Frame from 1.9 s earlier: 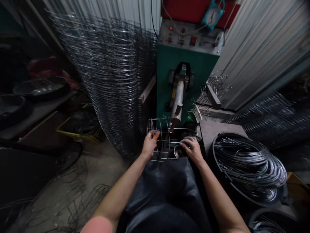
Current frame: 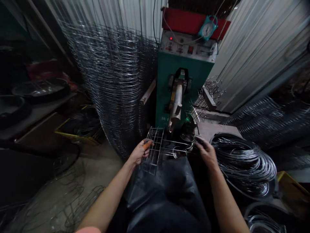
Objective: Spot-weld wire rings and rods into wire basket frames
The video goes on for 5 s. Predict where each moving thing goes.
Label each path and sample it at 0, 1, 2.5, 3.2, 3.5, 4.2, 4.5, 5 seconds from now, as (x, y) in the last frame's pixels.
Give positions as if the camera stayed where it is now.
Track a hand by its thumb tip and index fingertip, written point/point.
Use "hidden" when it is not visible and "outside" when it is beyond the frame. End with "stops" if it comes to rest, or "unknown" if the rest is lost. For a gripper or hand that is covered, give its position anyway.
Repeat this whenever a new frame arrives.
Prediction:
wire basket frame with hoop handle: (164, 149) (165, 168) (167, 144) (167, 143) (167, 142) (166, 138) (166, 139) (166, 143)
left hand: (153, 141)/(152, 141) (161, 182)/(149, 162) (165, 140)/(158, 131) (166, 135)/(161, 130) unknown
right hand: (196, 143)/(194, 137) (174, 186)/(170, 184) (179, 134)/(179, 135) (178, 131)/(178, 131) (182, 136)/(184, 136) (178, 132)/(180, 133) (178, 129)/(180, 131) (180, 138)/(182, 140)

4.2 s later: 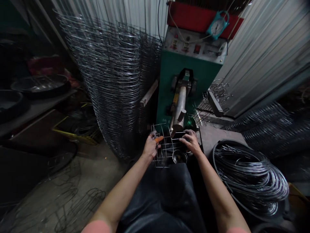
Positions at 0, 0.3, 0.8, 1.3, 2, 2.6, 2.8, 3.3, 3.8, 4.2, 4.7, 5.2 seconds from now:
wire basket frame with hoop handle: (166, 145) (166, 145) (166, 150) (164, 150) (160, 160) (169, 208) (171, 217) (164, 211) (164, 211) (161, 197) (161, 196) (163, 193)
left hand: (164, 137)/(156, 132) (163, 135)/(157, 131) (165, 142)/(158, 136) (165, 142)/(158, 135) (145, 157)/(146, 146) (171, 168)/(175, 151) (170, 145)/(171, 136) (163, 151)/(166, 147) (160, 151)/(166, 148) (162, 142)/(167, 140) stops
right hand: (179, 138)/(181, 140) (179, 136)/(181, 138) (181, 145)/(183, 147) (180, 145)/(182, 147) (192, 162)/(191, 152) (183, 161)/(180, 154) (203, 149)/(196, 140) (181, 153)/(178, 145) (184, 154)/(175, 143) (181, 145)/(175, 138) (180, 144)/(175, 139) (179, 142)/(176, 141)

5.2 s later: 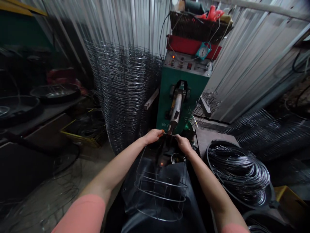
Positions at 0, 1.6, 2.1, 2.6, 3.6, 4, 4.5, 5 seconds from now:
wire basket frame with hoop handle: (162, 181) (161, 182) (158, 180) (135, 175) (150, 167) (153, 159) (155, 153) (154, 150)
small metal clip: hidden hidden hidden hidden (173, 156) (176, 150) (172, 144) (172, 139)
left hand: (162, 136)/(165, 136) (137, 189)/(139, 193) (137, 194)/(137, 194) (130, 190)/(124, 186) (146, 176)/(143, 178) (149, 167)/(146, 168) (152, 159)/(148, 161) (152, 154)/(149, 155)

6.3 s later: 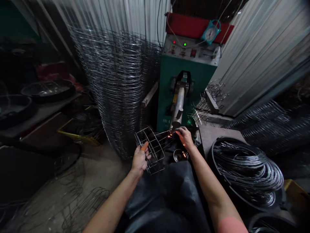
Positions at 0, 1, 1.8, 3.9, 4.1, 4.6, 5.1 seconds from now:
wire basket frame with hoop handle: (153, 148) (163, 183) (160, 172) hidden hidden hidden hidden
left hand: (149, 142)/(145, 145) (137, 180)/(145, 179) (146, 209)/(143, 177) unknown
right hand: (175, 131)/(174, 131) (176, 225)/(170, 221) (139, 200)/(140, 189) unknown

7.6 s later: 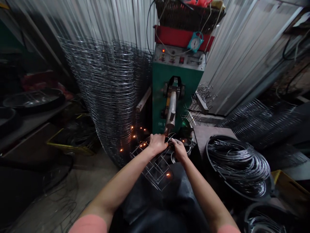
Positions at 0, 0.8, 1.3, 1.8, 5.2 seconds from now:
left hand: (167, 142)/(164, 141) (162, 142)/(158, 141) unknown
right hand: (172, 139)/(170, 142) (168, 166)/(164, 169) unknown

